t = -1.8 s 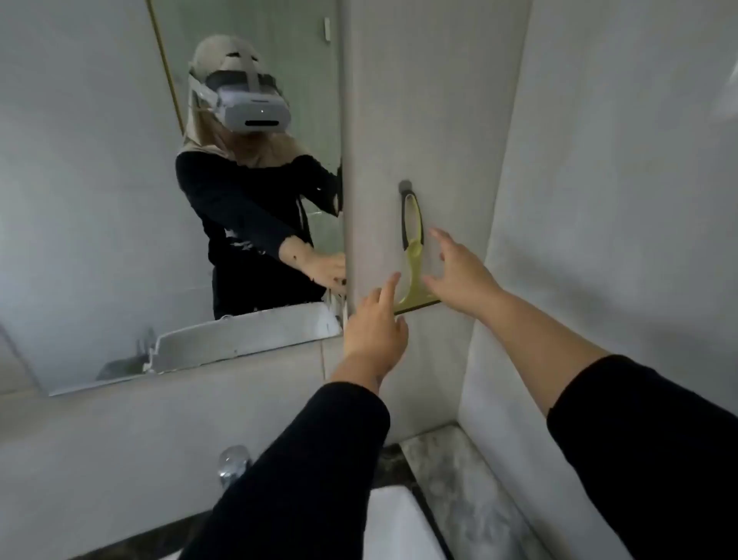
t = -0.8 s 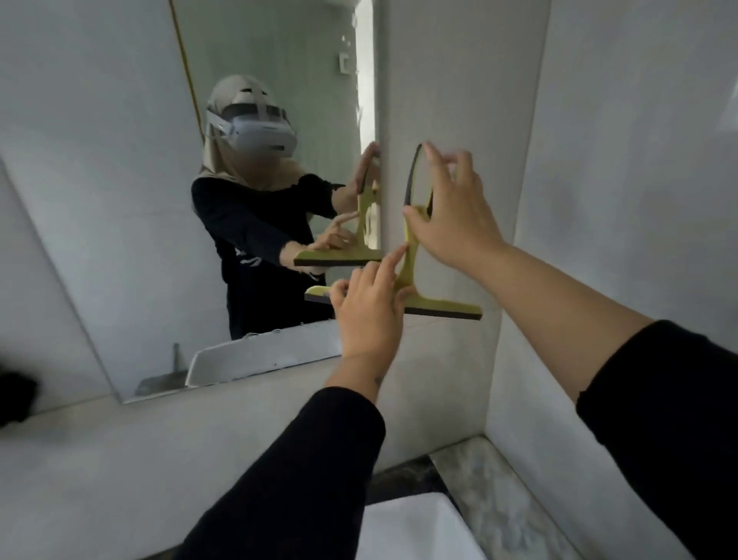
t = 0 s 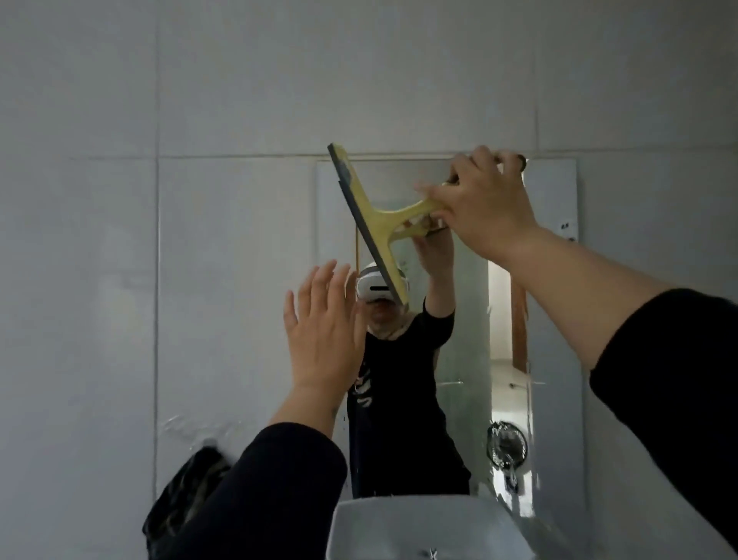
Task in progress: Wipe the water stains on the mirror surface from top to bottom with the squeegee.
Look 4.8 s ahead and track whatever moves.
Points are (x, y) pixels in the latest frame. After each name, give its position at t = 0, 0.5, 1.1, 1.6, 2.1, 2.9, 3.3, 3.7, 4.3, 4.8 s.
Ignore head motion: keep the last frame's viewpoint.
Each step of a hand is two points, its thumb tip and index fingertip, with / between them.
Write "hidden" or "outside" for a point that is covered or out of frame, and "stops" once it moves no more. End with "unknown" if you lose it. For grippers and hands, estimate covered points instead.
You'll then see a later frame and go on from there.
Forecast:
yellow squeegee: (413, 211) (356, 163) (403, 173) (511, 171) (559, 214) (379, 257) (434, 264) (500, 271) (528, 323) (412, 332)
left hand: (358, 300)/(343, 269) (393, 322)/(340, 275) (391, 325)/(339, 274) (389, 326)/(338, 276) (389, 328)/(338, 277) (367, 351)/(306, 302) (363, 352)/(307, 303) (361, 353)/(307, 303) (364, 356)/(308, 305) (352, 386)/(301, 339)
right hand: (439, 213)/(425, 187) (369, 165)/(338, 143) (420, 176)/(384, 153) (536, 182)/(497, 154) (559, 225)/(548, 190) (380, 272)/(378, 235) (446, 275)/(416, 240) (514, 287)/(482, 246) (527, 342)/(525, 296) (408, 355)/(413, 309)

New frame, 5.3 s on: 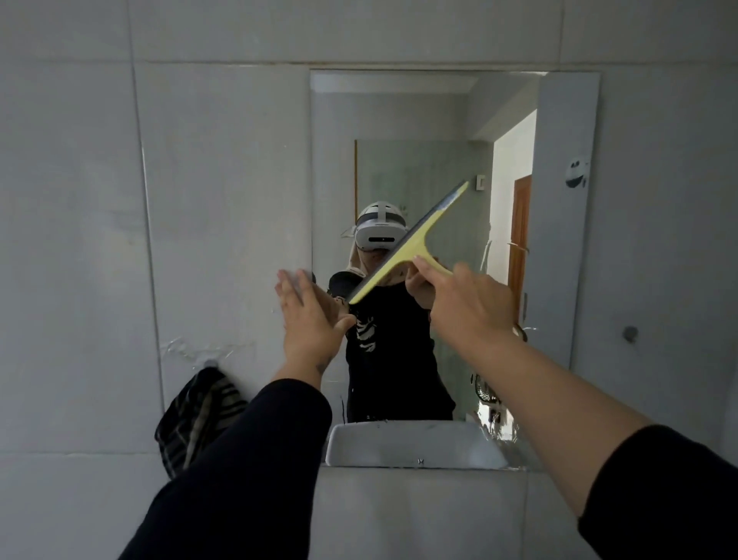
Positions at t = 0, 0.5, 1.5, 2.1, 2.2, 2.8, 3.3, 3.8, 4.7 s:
yellow squeegee: (434, 268) (505, 274) (449, 330) (391, 326) (399, 326) (472, 334) (528, 364) (449, 385) (430, 403)
left hand: (349, 316)/(297, 269) (369, 328)/(315, 279) (345, 345)/(300, 289) (347, 349)/(297, 292) (347, 350)/(299, 293) (365, 358)/(339, 294) (362, 355)/(339, 294) (348, 320)/(329, 282) (366, 365)/(344, 316)
right hand: (449, 282)/(414, 243) (522, 291)/(488, 248) (437, 344)/(455, 305) (390, 353)/(387, 304) (403, 354)/(390, 304) (500, 360)/(459, 314) (535, 398)/(516, 339) (441, 414)/(445, 359) (453, 432)/(412, 378)

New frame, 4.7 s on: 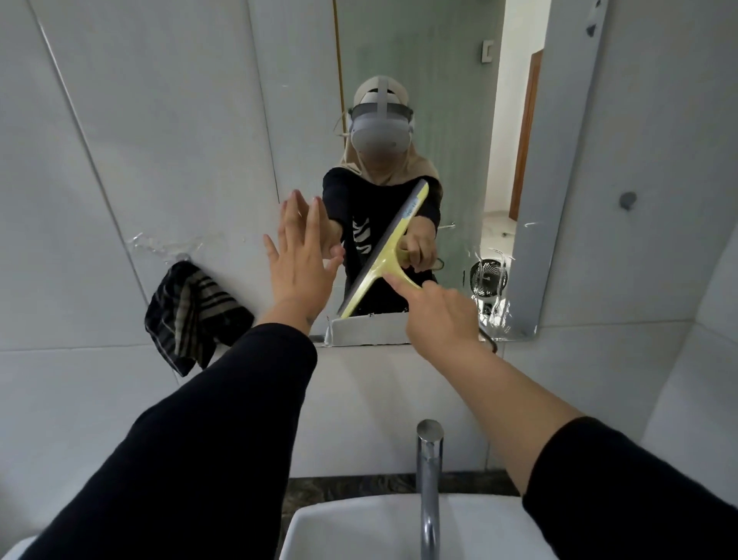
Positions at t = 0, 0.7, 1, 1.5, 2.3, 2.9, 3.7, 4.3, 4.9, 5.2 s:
yellow squeegee: (406, 281) (512, 284) (505, 313) (429, 331) (371, 342) (450, 341) (486, 352) (496, 372) (558, 412) (605, 380)
left hand: (340, 249)/(313, 198) (343, 260)/(313, 201) (342, 260)/(314, 200) (346, 253)/(315, 200) (347, 260)/(316, 201) (389, 326)/(376, 271) (404, 323)/(392, 271) (401, 321)/(392, 272) (473, 354)/(467, 298) (553, 388)/(583, 337)
right hand: (428, 306)/(388, 258) (518, 304)/(494, 261) (496, 330)/(492, 289) (423, 347)/(432, 307) (385, 365)/(361, 318) (470, 366)/(437, 316) (493, 366)/(472, 328) (496, 387)/(485, 350) (557, 423)/(557, 410) (609, 385)/(598, 373)

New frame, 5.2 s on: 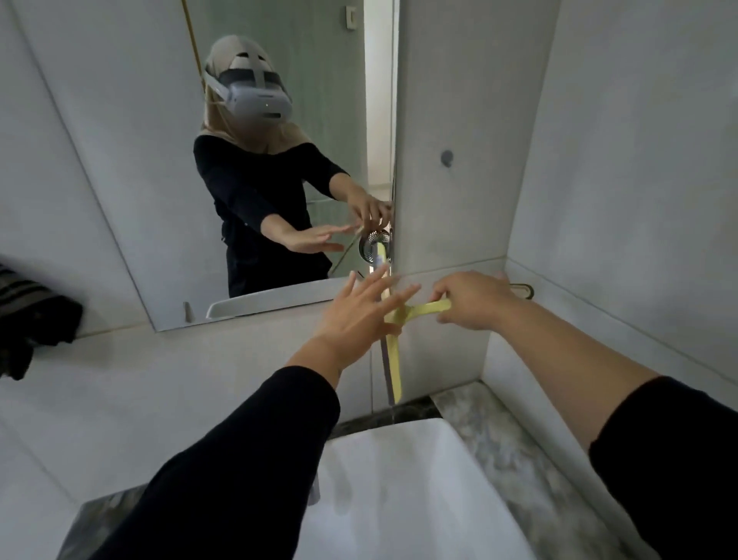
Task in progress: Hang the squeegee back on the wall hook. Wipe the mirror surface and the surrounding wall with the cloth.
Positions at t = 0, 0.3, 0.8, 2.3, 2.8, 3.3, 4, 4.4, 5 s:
yellow squeegee: (429, 308) (449, 280) (451, 242) (433, 164) stops
dark striped cloth: (32, 318) (32, 318) (32, 318) (32, 318) (32, 318) outside outside outside outside
left hand: (398, 324)/(415, 277) (410, 309)/(434, 269) (419, 294)/(434, 246) (303, 280)/(312, 264) (29, 296)/(30, 271) outside outside outside (102, 11)/outside
right hand: (436, 313)/(429, 305) (450, 285)/(457, 271) (460, 205)/(502, 176) (337, 264)/(345, 252) (80, 283)/(81, 270) (13, 281)/outside outside outside outside

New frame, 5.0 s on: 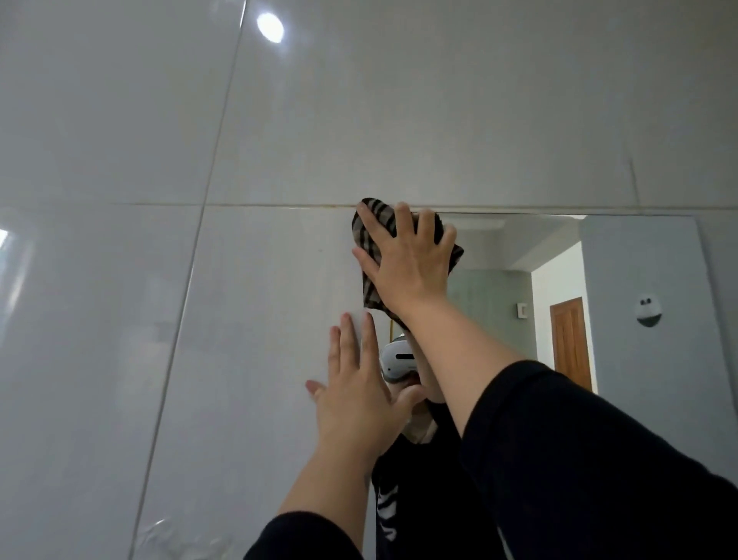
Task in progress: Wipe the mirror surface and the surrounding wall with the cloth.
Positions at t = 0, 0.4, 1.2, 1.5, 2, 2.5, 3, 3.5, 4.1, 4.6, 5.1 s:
dark striped cloth: (401, 256) (486, 253) (678, 283) (647, 310) (467, 290) (393, 358) (557, 395) (704, 464) (541, 451) (385, 501) outside
left hand: (422, 378)/(361, 310) (428, 384)/(363, 310) (434, 394)/(368, 311) (436, 394)/(367, 312) (403, 400)/(336, 335) (386, 435)/(318, 371) (388, 437)/(322, 373) (388, 442)/(323, 376) (391, 470)/(323, 404) outside/(332, 519) outside/(329, 515)
right hand: (360, 245)/(368, 200) (447, 230)/(465, 185) (659, 245)/(700, 214) (618, 276)/(657, 243) (428, 281)/(446, 235) (357, 363)/(358, 315) (521, 386)/(534, 335) (681, 426)/(721, 391) (504, 439)/(527, 391) (351, 521)/(346, 462) outside/(524, 497)

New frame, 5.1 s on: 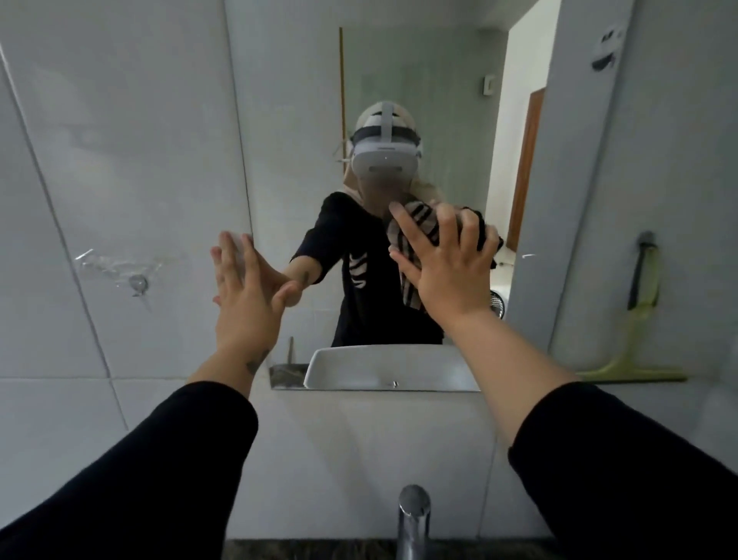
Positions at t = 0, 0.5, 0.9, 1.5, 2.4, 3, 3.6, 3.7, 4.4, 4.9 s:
dark striped cloth: (438, 252) (535, 302) (468, 304) (306, 317) (489, 366) (491, 398) (325, 386) (298, 384) (135, 354) (149, 341)
left hand: (286, 283)/(239, 232) (292, 280)/(241, 233) (299, 281)/(243, 237) (309, 381)/(256, 339) (310, 376)/(256, 338) (311, 376)/(259, 341) (263, 402)/(243, 360) (232, 401)/(220, 362) (87, 318)/(97, 311) (111, 307)/(119, 286)
right hand: (397, 245)/(404, 199) (525, 273)/(566, 249) (441, 289)/(468, 255) (275, 328)/(262, 290) (467, 352)/(492, 322) (456, 386)/(463, 363) (326, 390)/(277, 375) (288, 388)/(247, 371) (127, 308)/(123, 291) (163, 308)/(145, 277)

